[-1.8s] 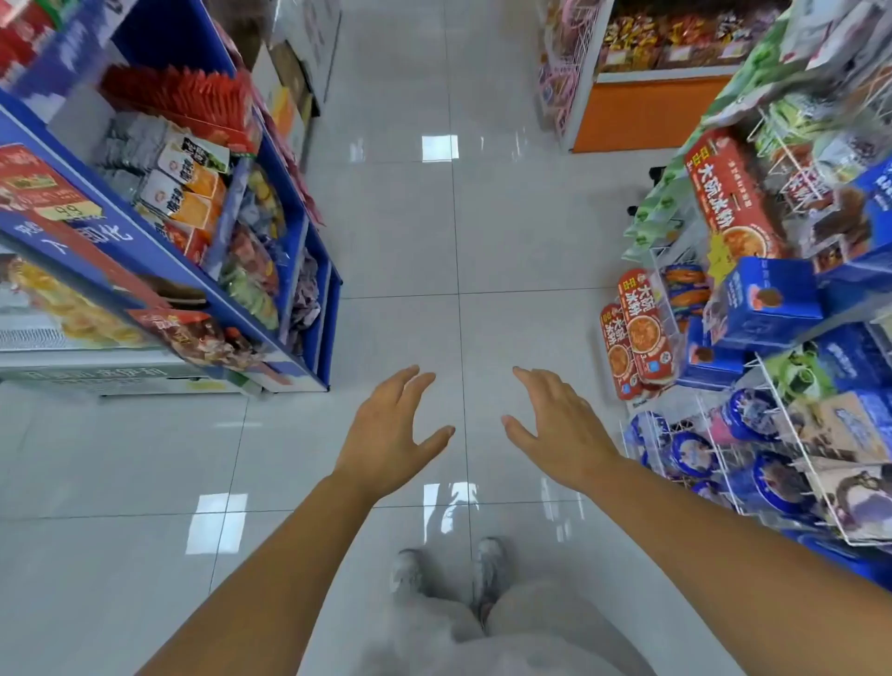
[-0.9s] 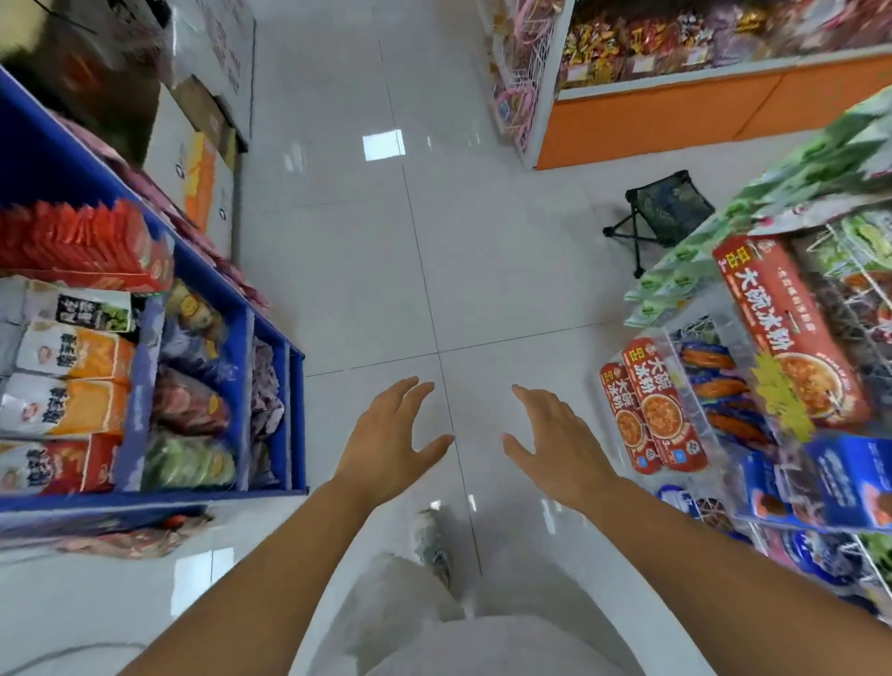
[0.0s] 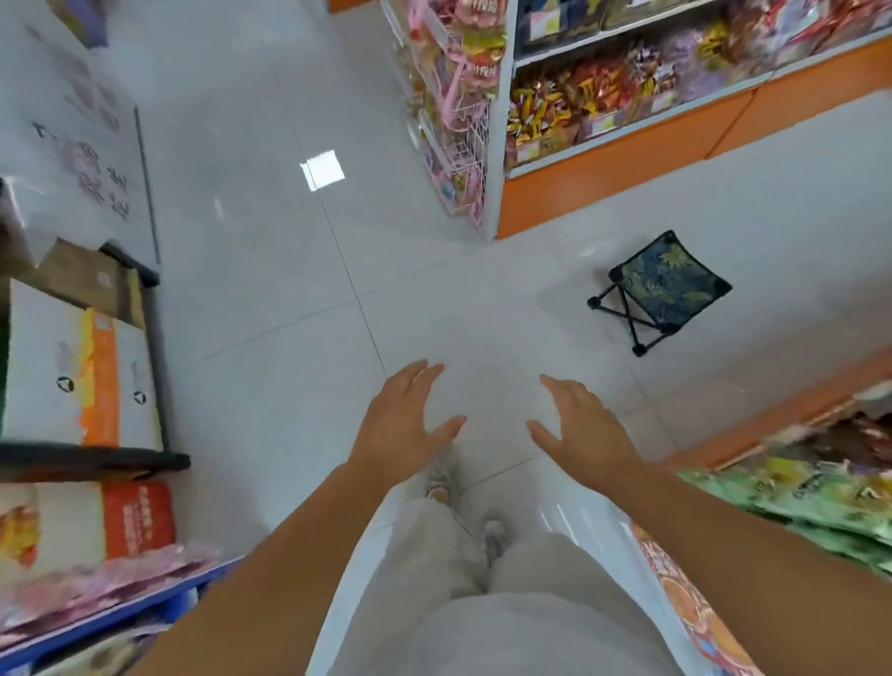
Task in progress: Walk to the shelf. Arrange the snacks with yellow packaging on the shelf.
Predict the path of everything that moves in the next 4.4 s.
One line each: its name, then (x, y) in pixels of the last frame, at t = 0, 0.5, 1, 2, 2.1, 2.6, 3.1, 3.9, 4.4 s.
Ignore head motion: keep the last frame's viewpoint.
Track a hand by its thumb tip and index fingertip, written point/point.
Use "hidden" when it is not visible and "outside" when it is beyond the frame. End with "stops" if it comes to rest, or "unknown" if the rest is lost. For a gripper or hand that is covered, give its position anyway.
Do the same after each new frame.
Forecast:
left hand: (460, 412)/(438, 358) (487, 237)/(476, 203) (571, 117)/(556, 95) (593, 19)/(563, 12) (596, 21)/(565, 12) (608, 42)/(576, 37) (608, 86)/(578, 82) (591, 118)/(571, 104) (609, 118)/(593, 97)
right hand: (530, 417)/(546, 371) (545, 259)/(569, 235) (618, 139)/(634, 126) (640, 20)/(634, 8) (645, 12)/(636, 1) (654, 33)/(642, 23) (633, 67)/(619, 58) (592, 112)/(585, 89) (613, 119)/(610, 93)

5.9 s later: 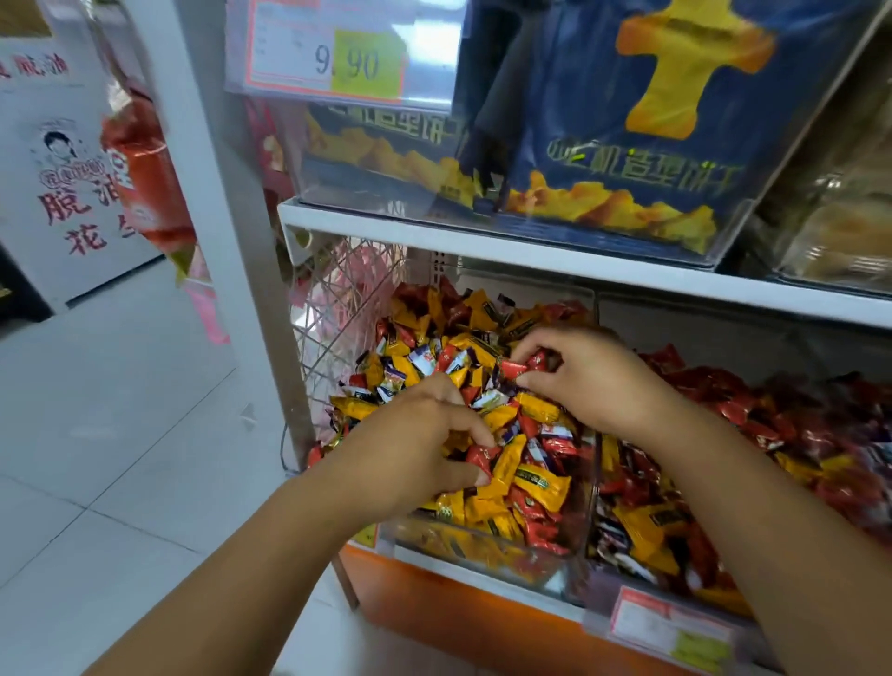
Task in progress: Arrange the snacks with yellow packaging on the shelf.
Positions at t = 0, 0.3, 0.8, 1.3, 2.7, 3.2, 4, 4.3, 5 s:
red wrapped candy: (524, 367) (587, 390) (757, 431) hidden hidden hidden hidden hidden hidden
red wrapped candy: (481, 457) (548, 413) hidden hidden hidden hidden hidden hidden hidden
red wrapped candies: hidden hidden hidden hidden (381, 358) (390, 333) (488, 339) (705, 405) hidden
red wrapped candies: hidden hidden hidden hidden (460, 352) (515, 366) (623, 359) (800, 418) hidden
left hand: (491, 476)/(500, 441) (557, 437)/(553, 391) (656, 448)/(653, 382) (434, 441)/(445, 397) (388, 351)/(384, 352) (396, 327)/(390, 310) (504, 345)/(501, 342) (706, 411)/(720, 395) (426, 454)/(447, 418)
right hand: (512, 371)/(506, 359) (571, 405)/(578, 390) (710, 430)/(699, 414) (513, 408)/(489, 401) (456, 358)/(437, 342) (495, 368)/(488, 367) (608, 362)/(584, 342) (768, 428)/(749, 400) (561, 439)/(533, 432)

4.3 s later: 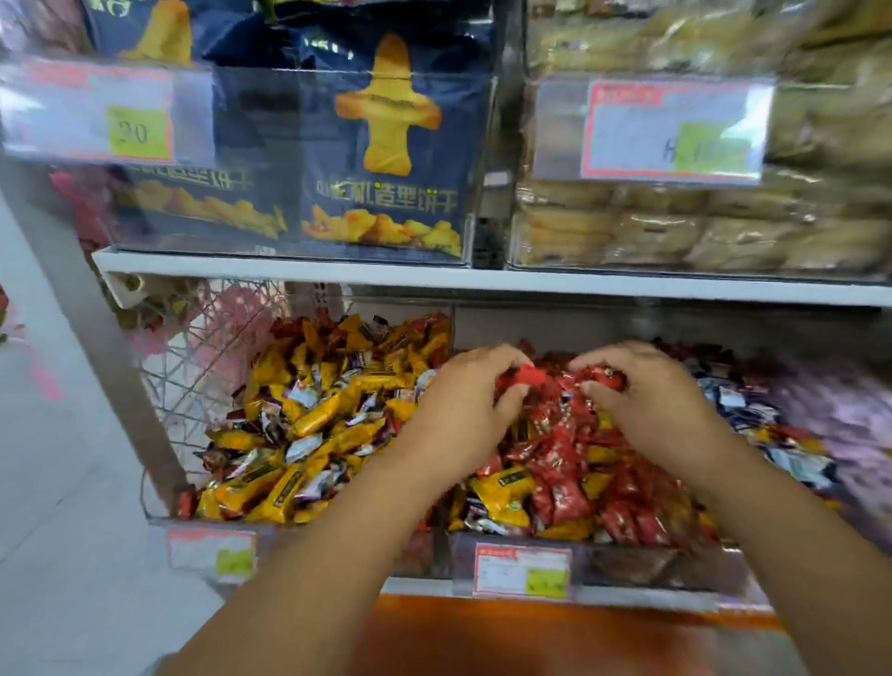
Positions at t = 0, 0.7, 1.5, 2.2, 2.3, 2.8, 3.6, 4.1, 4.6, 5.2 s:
red wrapped candy: hidden hidden (402, 418) (389, 414) (384, 411) (388, 395) (578, 396) hidden hidden hidden
red wrapped candy: hidden hidden hidden hidden hidden (327, 485) (505, 421) hidden hidden hidden
red wrapped candy: hidden hidden hidden hidden hidden hidden hidden hidden (390, 489) (430, 405)
left hand: (524, 383)/(534, 367) (294, 468)/(313, 431) (353, 491)/(358, 439) (324, 440)/(325, 393) (329, 452)/(325, 390) (347, 499)/(351, 459) (517, 431)/(510, 391) (345, 489)/(354, 475) (366, 509)/(371, 480) (410, 488)/(411, 457)
right hand: (580, 389)/(566, 369) (413, 428)/(391, 428) (396, 413)/(382, 406) (372, 419)/(366, 412) (370, 413)/(365, 410) (393, 397)/(387, 401) (550, 418)/(542, 391) (421, 447)/(405, 448) (371, 506)/(355, 468) (422, 415)/(393, 411)

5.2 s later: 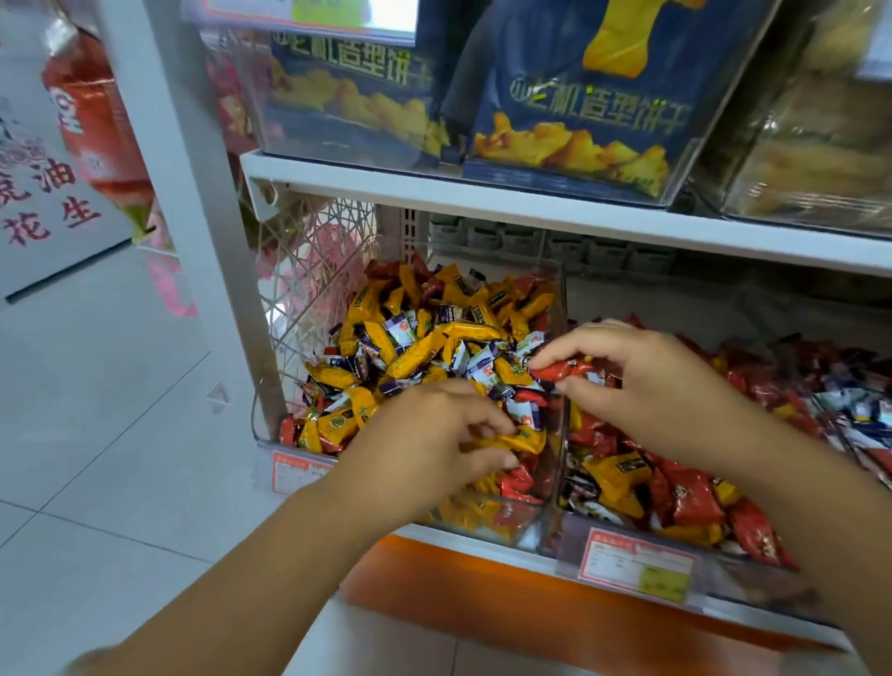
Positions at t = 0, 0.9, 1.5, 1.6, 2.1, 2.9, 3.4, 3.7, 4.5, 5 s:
red wrapped candies: hidden (537, 367) (512, 401) (516, 405) (511, 421) (618, 337) hidden hidden hidden hidden
red wrapped candy: hidden hidden hidden hidden hidden hidden (506, 430) (498, 433) (493, 410) (646, 341)
left hand: (519, 455)/(518, 423) (448, 366)/(454, 348) (450, 425)/(448, 362) (478, 430)/(454, 365) (453, 438)/(451, 358) (444, 430)/(449, 358) (531, 487)/(527, 452) (454, 454)/(447, 441) (451, 455)/(454, 434) (481, 476)/(499, 449)
right hand: (545, 381)/(521, 371) (522, 375)/(499, 370) (528, 429)/(471, 401) (525, 433)/(484, 413) (514, 454)/(485, 429) (588, 356)/(583, 342) (511, 400)/(487, 403) (520, 467)/(468, 428) (498, 415)/(476, 417) (628, 348)/(618, 337)

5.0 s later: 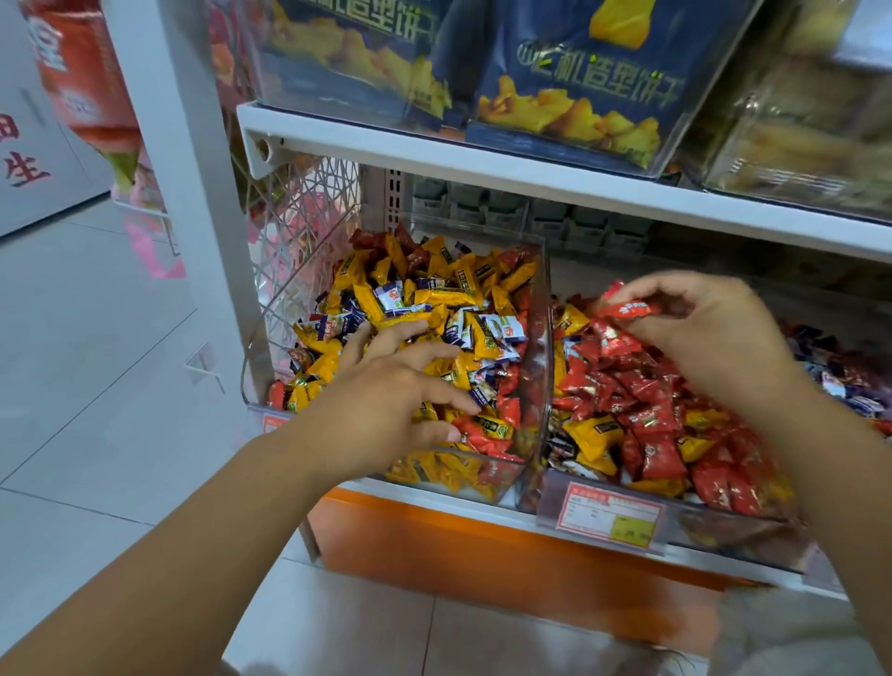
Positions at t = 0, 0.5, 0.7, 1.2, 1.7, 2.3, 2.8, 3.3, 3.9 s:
red wrapped candies: (474, 431) (482, 408) (486, 403) (505, 448) (499, 439) (557, 342) (623, 350) hidden hidden
left hand: (469, 436)/(486, 411) (482, 418)/(485, 402) (488, 412)/(496, 389) (528, 475)/(514, 440) (529, 467)/(526, 452) (594, 362)/(594, 345) (609, 372)/(587, 290) (285, 436)/(302, 389) (298, 403)/(312, 350)
right hand: (610, 317)/(601, 305) (578, 348)/(544, 335) (538, 356)/(508, 355) (589, 385)/(560, 367) (603, 399)/(574, 382) (643, 397)/(617, 376) (682, 397)/(657, 364) (389, 381)/(359, 358) (388, 367)/(377, 307)

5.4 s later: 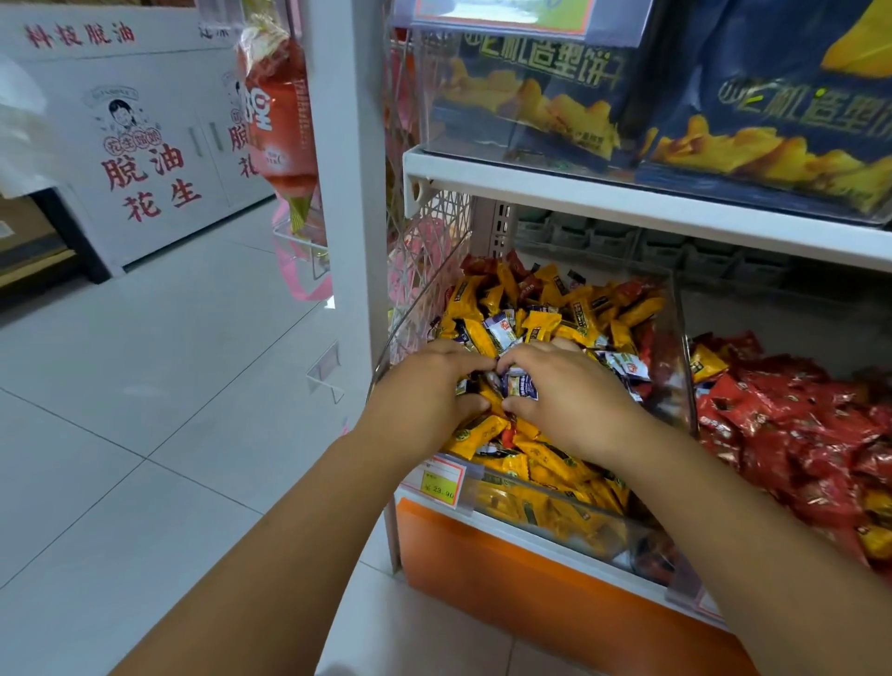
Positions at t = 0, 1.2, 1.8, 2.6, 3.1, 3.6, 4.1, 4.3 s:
purple and white wrapped candies: (519, 383) (506, 360) (565, 350) outside outside hidden hidden hidden
purple and white wrapped candies: hidden (460, 363) (515, 403) outside outside hidden hidden hidden
purple wrapped candy: hidden hidden hidden hidden hidden hidden (585, 380) (597, 360)
left hand: (488, 397)/(497, 353) (457, 358)/(470, 344) (532, 421)/(531, 371) outside outside (524, 394)/(538, 353) (504, 379)/(514, 348) (514, 378)/(516, 357)
right hand: (496, 393)/(493, 357) (510, 372)/(480, 344) (550, 358)/(536, 333) outside outside (743, 409)/(715, 385) (588, 394)/(543, 367) (577, 375)/(554, 352)

